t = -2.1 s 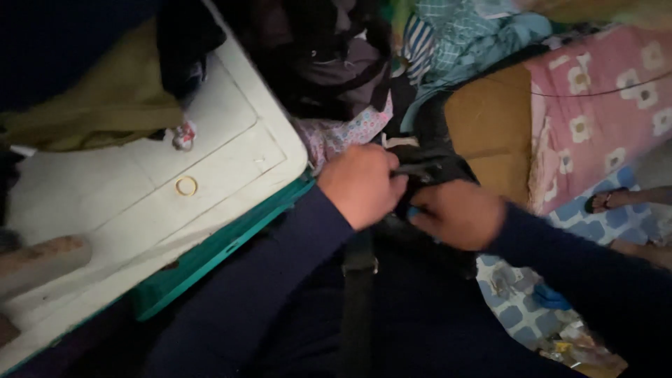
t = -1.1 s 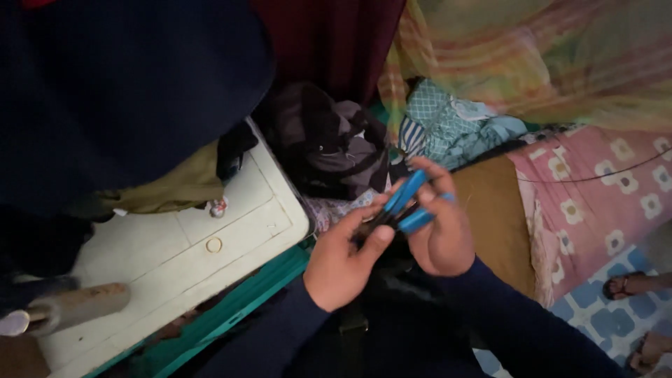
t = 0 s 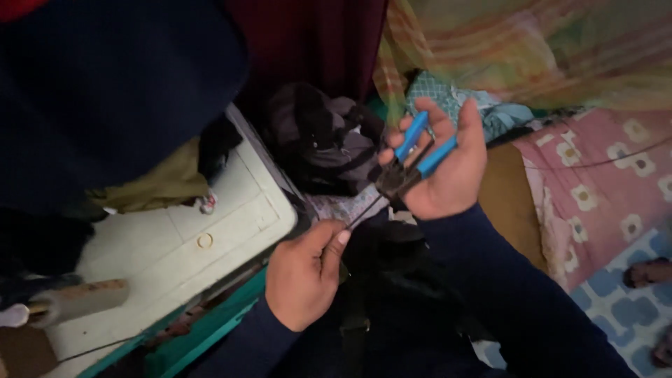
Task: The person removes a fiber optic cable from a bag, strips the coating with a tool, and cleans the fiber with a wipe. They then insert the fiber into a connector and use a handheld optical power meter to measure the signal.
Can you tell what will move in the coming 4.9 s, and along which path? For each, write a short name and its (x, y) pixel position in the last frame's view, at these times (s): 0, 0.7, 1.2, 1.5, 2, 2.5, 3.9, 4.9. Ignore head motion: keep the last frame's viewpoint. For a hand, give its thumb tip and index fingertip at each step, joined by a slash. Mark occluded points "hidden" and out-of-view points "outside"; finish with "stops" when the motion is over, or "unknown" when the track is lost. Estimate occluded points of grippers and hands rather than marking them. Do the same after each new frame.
blue-handled cable stripper: (413, 163) (407, 159) (406, 159) (405, 161) (391, 179) (390, 174) (424, 129) (285, 299)
left hand: (346, 233)/(345, 233) (346, 235)/(340, 234) (342, 233)/(338, 230) (343, 236)/(340, 234) (361, 219)/(355, 215) (354, 220)/(351, 214) (338, 223)/(334, 225) (255, 367)/(254, 365)
right hand: (477, 103)/(424, 103) (453, 99)/(409, 109) (453, 103)/(410, 110) (450, 104)/(407, 112) (462, 121)/(407, 115) (471, 119)/(412, 110) (447, 92)/(424, 107) (278, 321)/(215, 285)

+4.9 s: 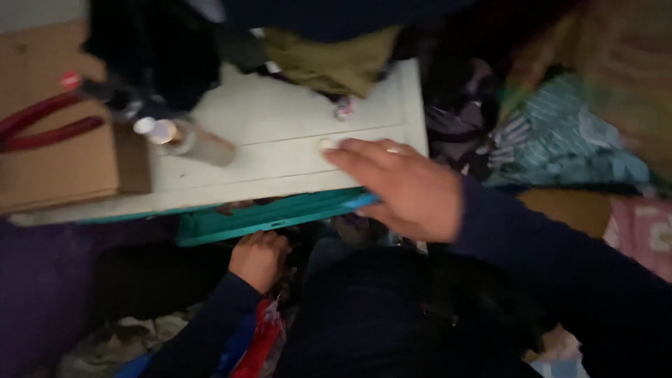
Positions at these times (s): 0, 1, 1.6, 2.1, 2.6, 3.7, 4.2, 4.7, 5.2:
blue-handled cable stripper: (362, 200) (323, 147) stops
black fiber cleaver: hidden hidden hidden (391, 227) (280, 244) (75, 176) (75, 176) hidden hidden
black sling tool bag: (478, 294) (499, 233) (432, 200) (428, 232) (427, 240) (462, 235) (462, 235) (406, 219) (463, 225)
left hand: (283, 249)/(282, 247) (482, 231)/(478, 228) (444, 255)/(454, 243) (390, 262)/(403, 251) (343, 277)/(335, 250) (111, 190)/(50, 171) (30, 146)/(55, 165) (287, 336)/(278, 313) (456, 238)/(468, 233)
right hand: (362, 214)/(326, 147) (546, 258)/(560, 253) (452, 216)/(443, 191) (435, 255)/(420, 238) (384, 235)/(369, 202) (536, 201)/(548, 183) (524, 200)/(538, 182) (461, 230)/(466, 200) (548, 212)/(532, 194)

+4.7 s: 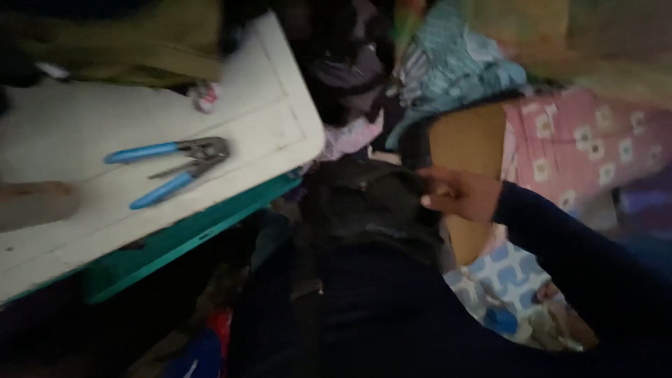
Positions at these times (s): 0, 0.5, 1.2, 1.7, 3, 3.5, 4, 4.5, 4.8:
orange fiber length guide: hidden hidden hidden hidden hidden (447, 186) (457, 183) (351, 232) (228, 254)
clear packet with green fiber connector: hidden hidden hidden hidden (434, 164) (397, 157) (343, 225) (102, 252) (94, 264)
black sling tool bag: (373, 205) (425, 198) (420, 181) (408, 190) (431, 198) (417, 213) (417, 213) hidden hidden
left hand: (249, 369)/(234, 346) (414, 215)/(425, 206) (431, 192)/(444, 174) (420, 187)/(424, 175) (448, 165)/(444, 152) (412, 162)/(425, 158) (346, 257)/(336, 227) (80, 282)/(43, 265) (75, 301)/(15, 306)
right hand: (424, 203)/(423, 173) (497, 167)/(479, 152) (504, 179)/(489, 171) (448, 201)/(455, 190) (465, 186)/(463, 178) (466, 196)/(467, 187) (485, 178)/(484, 178) (367, 226)/(360, 221) (240, 258)/(251, 244)

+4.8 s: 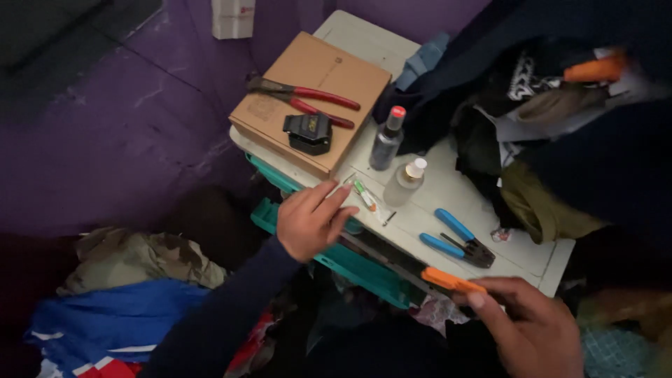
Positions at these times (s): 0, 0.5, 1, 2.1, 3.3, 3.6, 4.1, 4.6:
orange fiber length guide: (454, 281) (373, 260) (344, 284) (248, 231) (121, 225) (158, 269) (227, 310) (251, 308)
thin black fiber optic cable: hidden hidden hidden hidden hidden (296, 275) (364, 290) (336, 306)
left hand: (354, 210)/(348, 185) (373, 275)/(373, 243) (351, 294)/(354, 279) (227, 227)/(239, 228) (154, 204)/(153, 203) (174, 239)/(181, 241) (250, 289)/(255, 288) (238, 308)/(257, 274)
right hand: (470, 295)/(472, 291) (404, 257)/(391, 260) (349, 300)/(350, 279) (346, 274)/(346, 265) (358, 352)/(351, 331) (347, 351)/(340, 291) (368, 342)/(350, 328) (348, 344)/(338, 333)

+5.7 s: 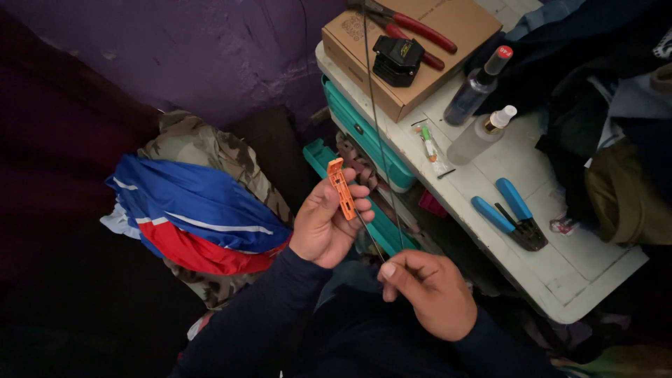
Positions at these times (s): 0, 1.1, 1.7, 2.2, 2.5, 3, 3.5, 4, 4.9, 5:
orange fiber length guide: (341, 189) (342, 192) (351, 195) (362, 193) (358, 187) (362, 188) (366, 183) (374, 194) (397, 223) (397, 220)
thin black fiber optic cable: (373, 242) (373, 245) (374, 239) (381, 236) (380, 235) (381, 235) (386, 236) stops
left hand: (326, 188)/(349, 176) (325, 192)/(348, 177) (336, 194)/(358, 177) (371, 210)/(375, 174) (370, 208)/(370, 170) (373, 209)/(376, 174) (374, 207)/(379, 177) (383, 221)/(386, 189) (396, 236)/(388, 193) (396, 234)/(388, 191)
right hand: (386, 268)/(382, 282) (387, 273)/(383, 287) (384, 264)/(379, 276) (389, 256)/(380, 266) (389, 256)/(380, 266) (389, 255)/(380, 266) (394, 257)/(385, 268) (397, 249)/(388, 253) (423, 215)/(402, 218) (412, 222)/(399, 219)

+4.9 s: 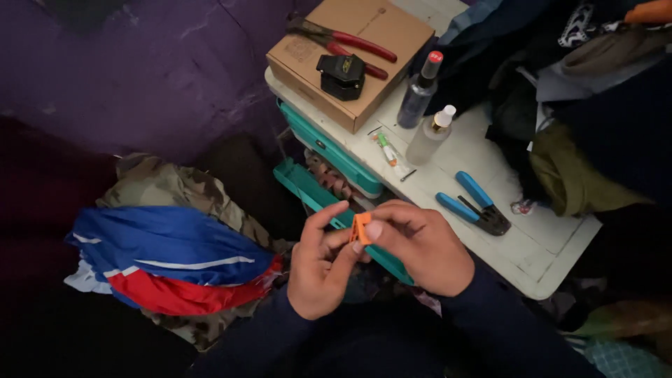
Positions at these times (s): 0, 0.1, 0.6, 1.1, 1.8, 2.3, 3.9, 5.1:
orange fiber length guide: (360, 229) (361, 227) (364, 221) (363, 219) (613, 176) (436, 244) (329, 27) (329, 27)
clear packet with green fiber connector: (391, 153) (391, 153) (391, 153) (391, 153) (391, 153) (391, 153) (391, 153) (392, 179)
thin black fiber optic cable: (351, 246) (350, 246) (347, 243) (348, 245) (360, 247) (374, 247) (317, 177) (363, 178)
left hand: (357, 244)/(343, 203) (357, 242)/(343, 201) (361, 237)/(360, 229) (354, 241)/(338, 207) (356, 257)/(340, 232) (369, 257)/(353, 229) (315, 189)/(320, 180) (393, 187)/(393, 156)
right hand: (376, 219)/(360, 225) (368, 227)/(358, 227) (363, 229)/(360, 219) (367, 219)/(364, 214) (446, 206)/(445, 200) (400, 242)/(398, 225) (407, 117)/(417, 103) (399, 184)/(403, 182)

